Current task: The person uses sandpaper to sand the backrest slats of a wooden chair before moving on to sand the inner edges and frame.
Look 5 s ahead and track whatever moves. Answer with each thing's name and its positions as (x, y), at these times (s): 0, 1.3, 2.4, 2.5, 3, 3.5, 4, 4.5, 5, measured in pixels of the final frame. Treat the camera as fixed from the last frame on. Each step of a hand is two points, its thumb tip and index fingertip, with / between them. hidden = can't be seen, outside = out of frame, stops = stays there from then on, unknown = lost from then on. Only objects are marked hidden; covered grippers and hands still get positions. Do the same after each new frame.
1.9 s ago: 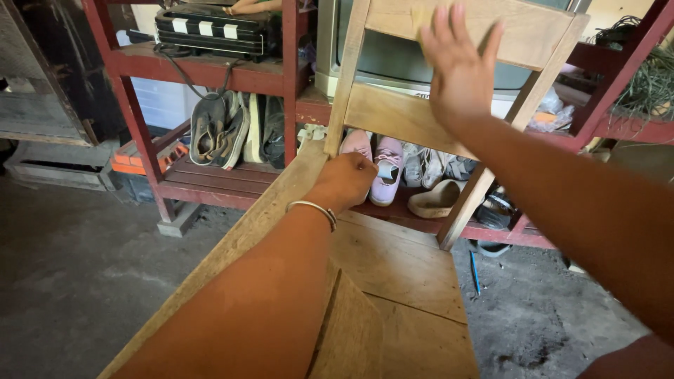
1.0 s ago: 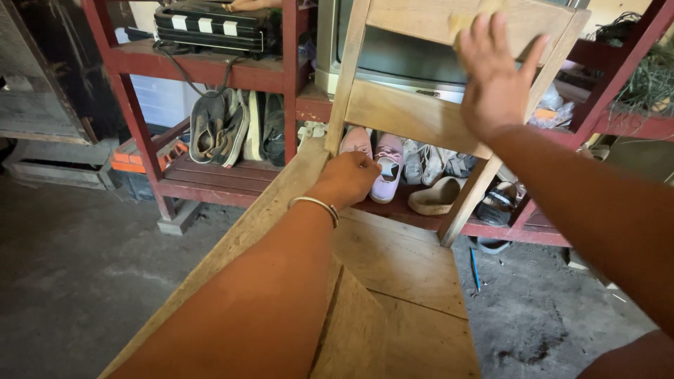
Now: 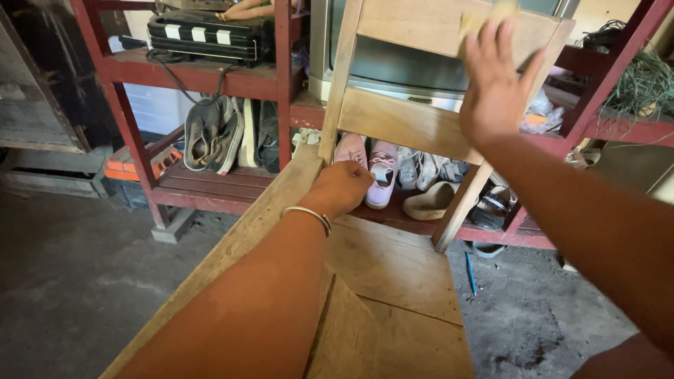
yellow-backed piece of sandpaper: (484, 19) (508, 35) (526, 10) (513, 34) (532, 44) (449, 133) (443, 155) (441, 139) (360, 120)
left hand: (372, 176)/(368, 181) (372, 178)/(367, 182) (373, 179)/(368, 183) (373, 179)/(369, 183) (372, 182)/(367, 185) (382, 173)/(371, 176) (447, 182)/(424, 148) (440, 144)/(418, 145) (357, 122)/(352, 115)
right hand: (487, 80)/(472, 37) (508, 91)/(492, 52) (525, 68)/(504, 17) (512, 90)/(492, 49) (539, 77)/(539, 27) (454, 134)/(447, 118) (460, 153)/(453, 146) (460, 135)/(455, 130) (463, 142)/(462, 132)

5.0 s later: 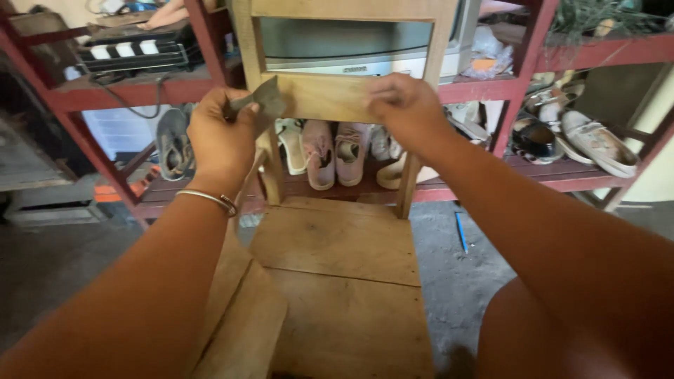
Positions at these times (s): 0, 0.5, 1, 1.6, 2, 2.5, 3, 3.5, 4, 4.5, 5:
yellow-backed piece of sandpaper: (261, 103) (260, 136) (259, 163) (252, 152) (255, 156) (225, 144) (267, 83) (242, 61) (271, 96) (262, 99) (256, 89)
left hand: (258, 106)/(251, 100) (234, 202)/(260, 186) (246, 177)/(252, 171) (256, 165)/(256, 162) (246, 163)/(250, 146) (214, 135)/(208, 121) (205, 125)/(217, 131) (215, 131)/(225, 135) (222, 139)/(230, 138) (231, 140)/(236, 143) (233, 142)/(239, 146)
right hand: (367, 106)/(367, 96) (355, 129)/(358, 111) (356, 148)/(356, 134) (351, 166)/(345, 152) (329, 176)/(323, 152) (264, 169)/(252, 132) (272, 85)/(277, 90) (249, 72)/(267, 60) (270, 99)/(297, 86) (261, 106)/(273, 77) (257, 90)/(276, 80)

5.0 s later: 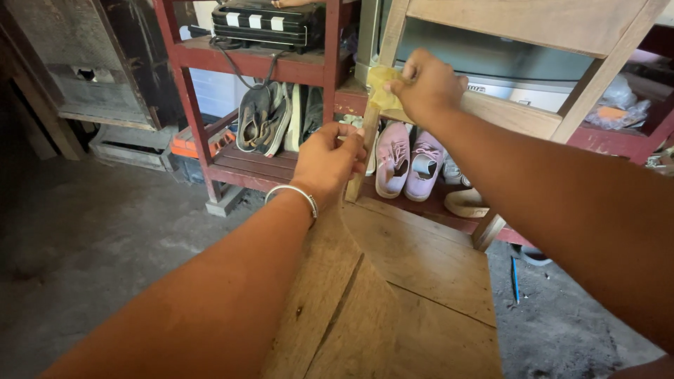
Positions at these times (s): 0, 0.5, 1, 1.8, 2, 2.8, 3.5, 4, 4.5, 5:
yellow-backed piece of sandpaper: (383, 86) (382, 111) (375, 109) (375, 104) (383, 76) (380, 101) (386, 120) (387, 109) (386, 100) (393, 89)
right hand: (384, 88)/(406, 82) (383, 111)/(399, 107) (380, 104)/(393, 103) (382, 103)/(397, 99) (384, 79)/(403, 82) (385, 98)/(400, 95) (391, 122)/(400, 108) (393, 107)/(406, 102) (392, 98)/(406, 95) (396, 86)/(408, 81)

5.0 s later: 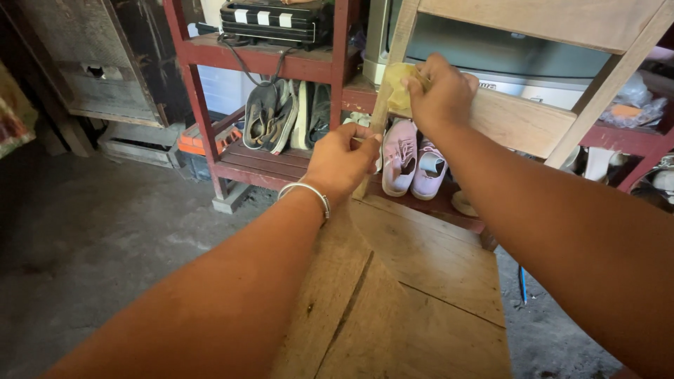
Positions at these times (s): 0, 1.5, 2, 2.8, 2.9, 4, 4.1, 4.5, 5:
yellow-backed piece of sandpaper: (401, 86) (395, 110) (408, 84) (397, 119) (399, 106) (394, 113) (397, 98) (395, 110) (406, 88)
right hand: (404, 84)/(416, 79) (405, 104)/(415, 93) (411, 80)/(429, 81) (404, 107)/(411, 98) (410, 99)/(415, 88) (398, 107)/(411, 102) (406, 94)/(415, 91) (404, 103)/(415, 99) (412, 83)/(426, 74)

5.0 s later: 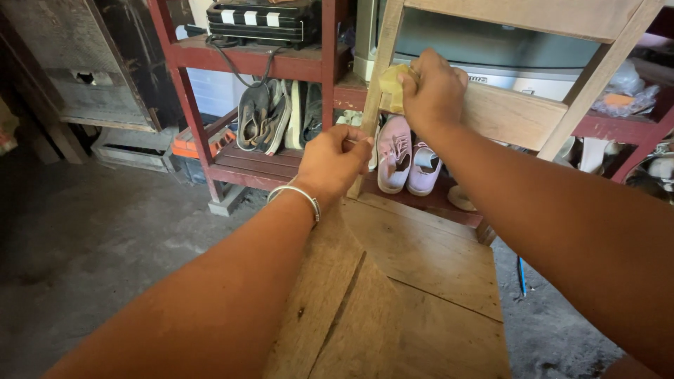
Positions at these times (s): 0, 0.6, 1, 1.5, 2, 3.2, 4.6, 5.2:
yellow-backed piece of sandpaper: (395, 85) (393, 88) (392, 118) (391, 90) (393, 115) (402, 120) stops
right hand: (400, 80)/(414, 71) (401, 83)/(408, 73) (396, 107)/(405, 99) (399, 81)/(410, 76) (397, 107)/(404, 98) (403, 113)/(410, 98) (405, 112)/(414, 101) (409, 104)/(418, 99)

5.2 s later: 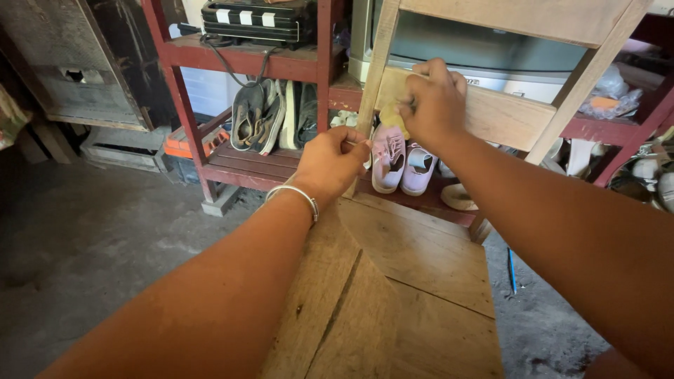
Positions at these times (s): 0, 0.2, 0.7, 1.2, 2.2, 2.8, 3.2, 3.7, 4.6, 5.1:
yellow-backed piece of sandpaper: (393, 117) (394, 119) (392, 89) (407, 89) (418, 104) (423, 122) (437, 100) (429, 128) (448, 120) (442, 110)
right hand: (402, 105)/(411, 100) (398, 113)/(409, 106) (396, 84)/(413, 80) (406, 82)/(418, 79) (418, 99)/(432, 94) (424, 113)/(437, 106) (434, 89)/(447, 88) (424, 119)/(438, 104) (442, 121)/(458, 106) (434, 102)/(450, 97)

